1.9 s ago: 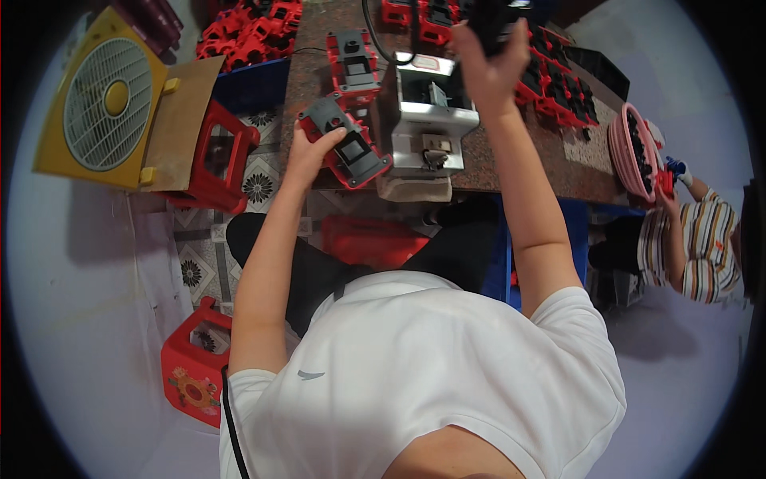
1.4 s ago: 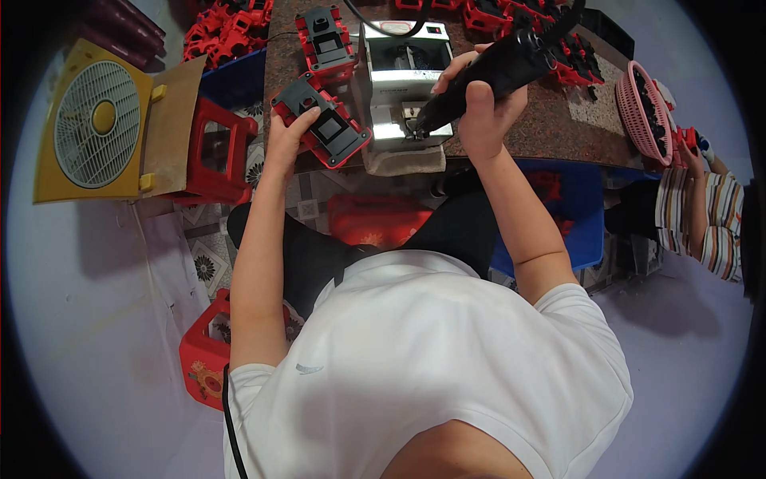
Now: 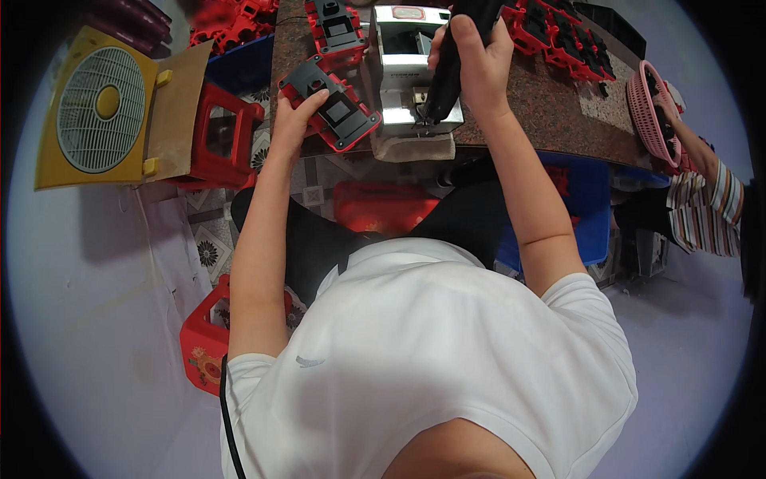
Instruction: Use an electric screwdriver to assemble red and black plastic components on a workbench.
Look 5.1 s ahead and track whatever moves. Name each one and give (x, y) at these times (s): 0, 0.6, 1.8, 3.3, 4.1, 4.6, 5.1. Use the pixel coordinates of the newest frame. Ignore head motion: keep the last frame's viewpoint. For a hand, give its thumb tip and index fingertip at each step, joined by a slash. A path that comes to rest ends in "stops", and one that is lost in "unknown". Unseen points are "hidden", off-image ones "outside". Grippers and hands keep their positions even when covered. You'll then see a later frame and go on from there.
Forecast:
black electric screwdriver: (461, 48) (285, 10) outside (429, 82) (491, 74) (561, 139) (513, 139)
red and black plastic component: (329, 104) (336, 102) (335, 105) (283, 112) (330, 109) (318, 26) (319, 94)
left hand: (325, 91)/(311, 81) (330, 91)/(309, 77) (333, 93)/(313, 78) (248, 119)/(274, 102) (295, 103)/(322, 95) (302, 25)/(321, 25) (316, 95)/(312, 81)
right hand: (461, 16)/(456, 12) outside outside (411, 94)/(416, 71) (463, 68)/(468, 52) (550, 120)/(557, 117) (554, 98)/(539, 82)

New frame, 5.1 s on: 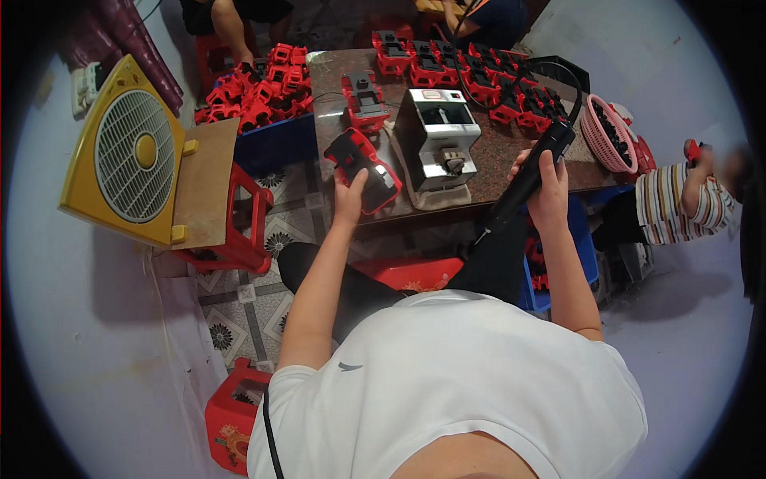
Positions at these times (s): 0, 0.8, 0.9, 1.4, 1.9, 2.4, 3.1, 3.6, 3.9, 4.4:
black electric screwdriver: (527, 180) (497, 149) (496, 141) (499, 122) (504, 128) (498, 122) (492, 122) (482, 113) stops
left hand: (363, 170)/(355, 159) (353, 166)/(349, 158) (343, 165)/(346, 159) (363, 165)/(351, 164) (363, 164)/(349, 165) (387, 173)/(360, 170) (383, 158)/(353, 153) stops
right hand: (547, 149)/(534, 142) (491, 127)/(492, 123) (489, 117)/(490, 112) (478, 124)/(488, 104) (486, 129)/(494, 109) (479, 122)/(489, 105) (477, 116)/(485, 104) (479, 116)/(467, 92) (463, 121)/(456, 97) (467, 129)/(461, 97)

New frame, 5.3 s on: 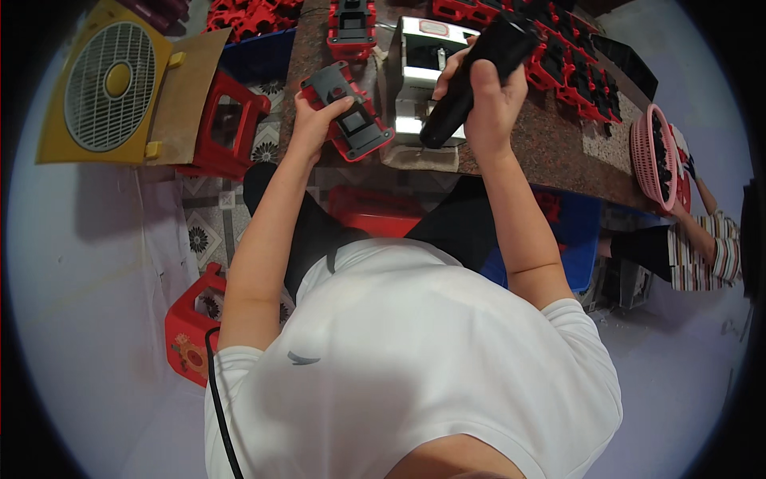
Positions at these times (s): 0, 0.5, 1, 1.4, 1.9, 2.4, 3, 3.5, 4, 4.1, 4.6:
black electric screwdriver: (479, 78) (407, 92) (369, 78) (506, 88) (489, 75) (520, 74) (518, 94) (494, 84) (487, 81) (489, 68) (383, 5)
left hand: (351, 98)/(321, 86) (355, 99)/(326, 83) (350, 90)/(340, 82) (354, 99)/(325, 86) stops
right hand: (480, 63)/(470, 42) (375, 123)/(379, 58) (328, 131)/(351, 66) (488, 89)/(498, 55) (476, 69)/(483, 54) (506, 77)/(508, 39) (504, 95)/(511, 58) (474, 77)/(486, 53) (469, 71)/(478, 54) (486, 41)/(482, 40) outside

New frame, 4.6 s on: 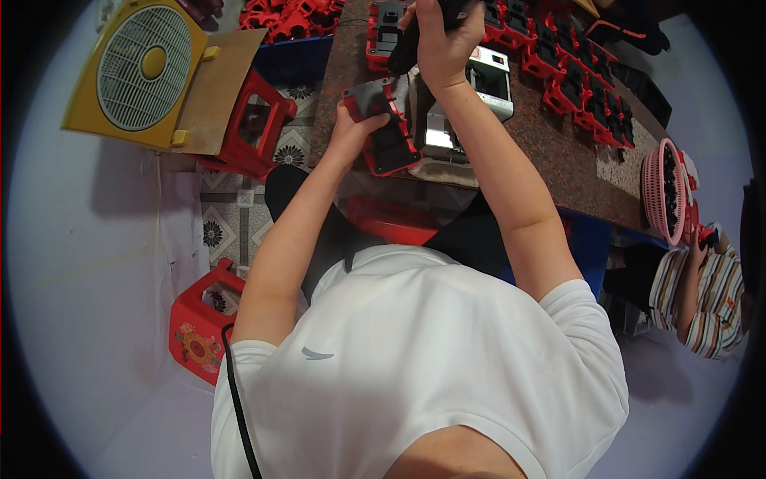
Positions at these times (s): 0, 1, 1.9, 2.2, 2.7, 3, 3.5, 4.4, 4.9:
black electric screwdriver: (425, 24) (432, 31) (466, 53) (370, 17) (349, 15) (351, 8) (574, 154) (559, 161) (487, 173)
red and black plastic component: (383, 126) (381, 130) (381, 126) (385, 131) (381, 133) (383, 129) (344, 69) (313, 83) (643, 278)
left hand: (386, 116)/(365, 97) (385, 119)/(361, 100) (384, 117)/(360, 102) (387, 118)/(362, 100) (387, 117)/(358, 97) (389, 118)/(363, 94) (323, 59)/(338, 60) (290, 28)/(320, 34) (662, 279)/(652, 257)
right hand: outside outside/(437, 1) (486, 22)/(472, 19) (343, 7)/(364, 2) (307, 27)/(338, 5) (324, 9)/outside (603, 152)/(585, 119) (553, 151)/(550, 143) (484, 177)/(484, 148)

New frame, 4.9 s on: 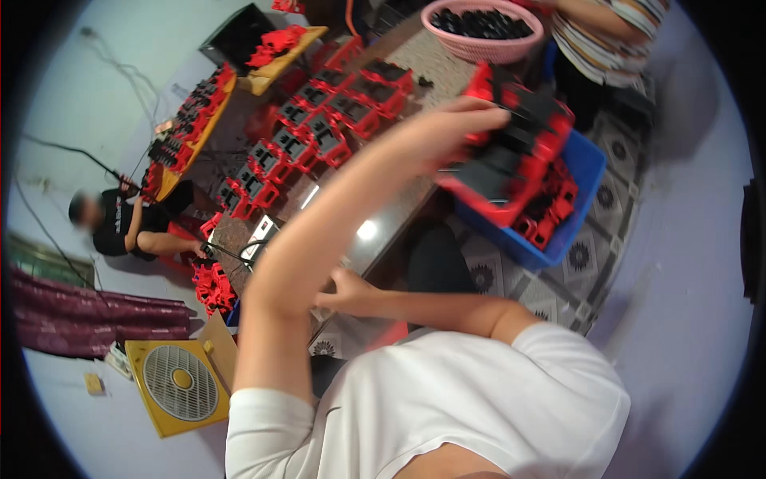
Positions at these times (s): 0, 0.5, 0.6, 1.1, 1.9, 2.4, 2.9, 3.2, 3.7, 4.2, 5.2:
black electric screwdriver: (326, 285) (352, 268) (358, 264) (338, 274) (335, 272) (333, 241) (283, 239) (275, 255) (272, 263) (257, 267) (241, 296)
red and black plastic component: (509, 144) (506, 184) (514, 183) hidden hidden hidden hidden hidden hidden hidden hidden
red and black plastic component: (327, 138) (327, 138) (327, 138) (328, 140) (360, 83) (228, 307) (249, 302) (260, 313) (281, 310) (290, 311) (290, 311)
left hand: (502, 122)/(494, 116) (490, 185)/(489, 168) (475, 179)/(473, 166) (344, 152)/(336, 133) (365, 108)/(347, 92) (242, 321)/(225, 313) (276, 295)/(260, 279) (278, 306)/(252, 302) (266, 308)/(264, 308) (278, 308)/(270, 307) (279, 308)/(269, 306)
right hand: (315, 297)/(314, 273) (340, 281)/(332, 260) (344, 275)/(337, 253) (341, 292)/(342, 274) (337, 293)/(338, 272) (322, 257)/(319, 240) (269, 255)/(270, 226) (266, 272)/(259, 248) (265, 286)/(259, 257) (239, 267)/(243, 257) (243, 325)/(232, 299)

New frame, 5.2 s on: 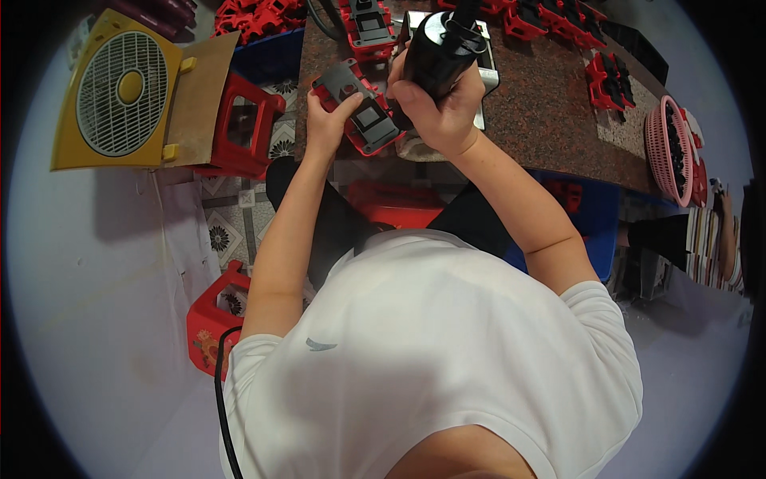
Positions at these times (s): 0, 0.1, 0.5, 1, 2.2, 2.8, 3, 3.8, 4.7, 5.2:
black electric screwdriver: (437, 60) (433, 61) (517, 73) (490, 63) (368, 72) (507, 71) (506, 67) outside (399, 21) (501, 67)
red and black plastic component: (357, 108) (357, 108) (357, 107) (356, 108) (341, 97) (360, 108) stops
right hand: (381, 89)/(406, 44) (379, 92)/(405, 45) (504, 75)/(505, 37) (476, 56)/(477, 34) (319, 135)/(336, 64) (485, 71)/(495, 44) (484, 57)/(490, 38) outside outside (475, 61)/(481, 40)

